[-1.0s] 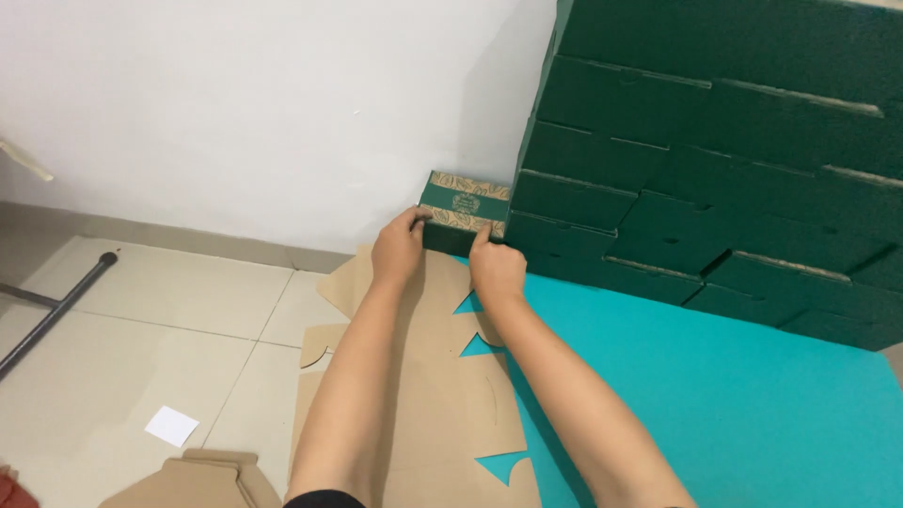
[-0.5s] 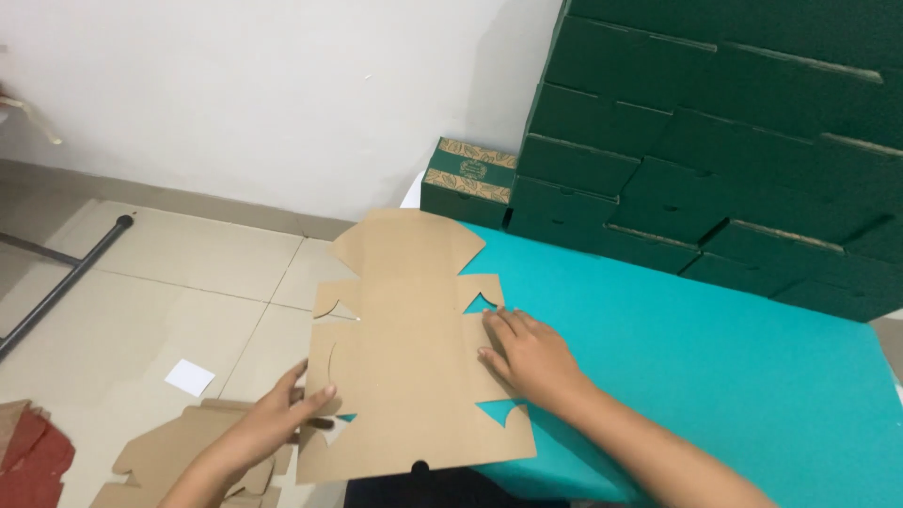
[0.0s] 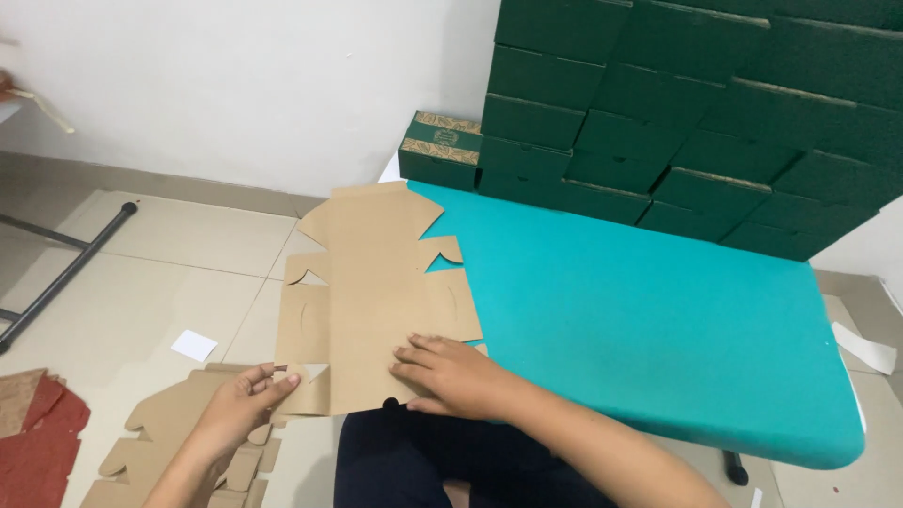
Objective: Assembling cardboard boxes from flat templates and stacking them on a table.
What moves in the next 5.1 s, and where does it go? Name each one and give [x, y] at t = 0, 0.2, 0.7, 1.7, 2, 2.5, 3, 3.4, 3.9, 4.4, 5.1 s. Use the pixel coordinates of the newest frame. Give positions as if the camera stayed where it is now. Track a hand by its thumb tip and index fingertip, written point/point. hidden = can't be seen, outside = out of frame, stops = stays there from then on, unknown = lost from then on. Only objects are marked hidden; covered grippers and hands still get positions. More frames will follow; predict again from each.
brown and green cardboard box template: [378, 301] [373, 296] [378, 288] [617, 335] [614, 323] [616, 327] [613, 328] [615, 328] [622, 346] [612, 333] [617, 336]
left hand: [296, 375]/[278, 367] [287, 365]/[286, 374] [277, 353]/[289, 350] [292, 314]/[279, 294] [603, 483]/[630, 449] [601, 456]/[621, 394] [576, 442]/[593, 386] [586, 455]/[594, 382] [639, 486]/[664, 470] [618, 449]/[625, 376] [609, 444]/[621, 377]
right hand: [409, 407]/[393, 365] [408, 394]/[393, 373] [427, 359]/[405, 348] [690, 435]/[663, 417] [664, 404]/[665, 388] [628, 415]/[624, 392] [646, 419]/[649, 400] [640, 420]/[621, 393] [695, 415]/[681, 406] [647, 319]/[636, 310] [641, 402]/[630, 389]

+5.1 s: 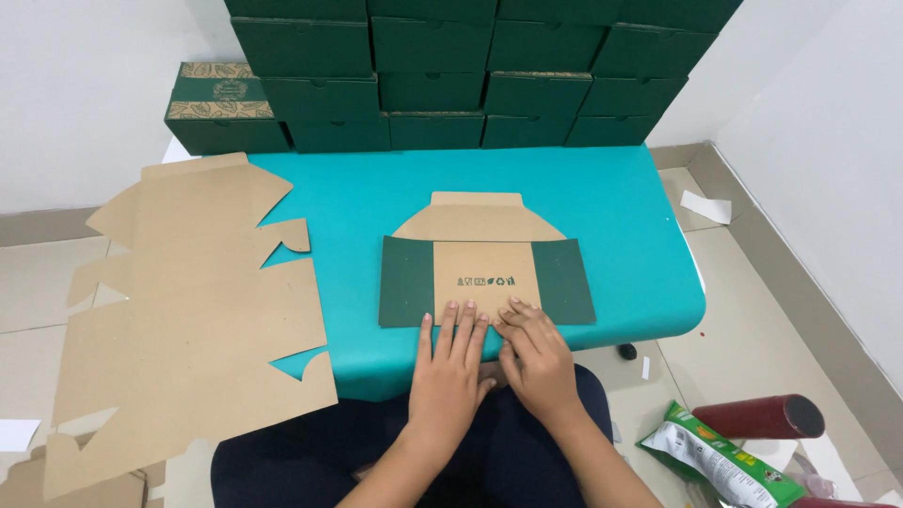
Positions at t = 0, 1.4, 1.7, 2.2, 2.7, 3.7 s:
brown and green cardboard box template: [484, 268] [495, 271] [493, 257] [489, 244] stops
left hand: [494, 382]/[486, 314] [438, 318]/[393, 278] [487, 331]/[469, 279] [512, 332]/[484, 287] [518, 350]/[485, 302] [495, 352]/[458, 307]
right hand: [505, 335]/[494, 325] [544, 312]/[550, 305] [541, 278]/[539, 272] [519, 287]/[517, 279] [499, 309]/[494, 302] [543, 265]/[546, 241]

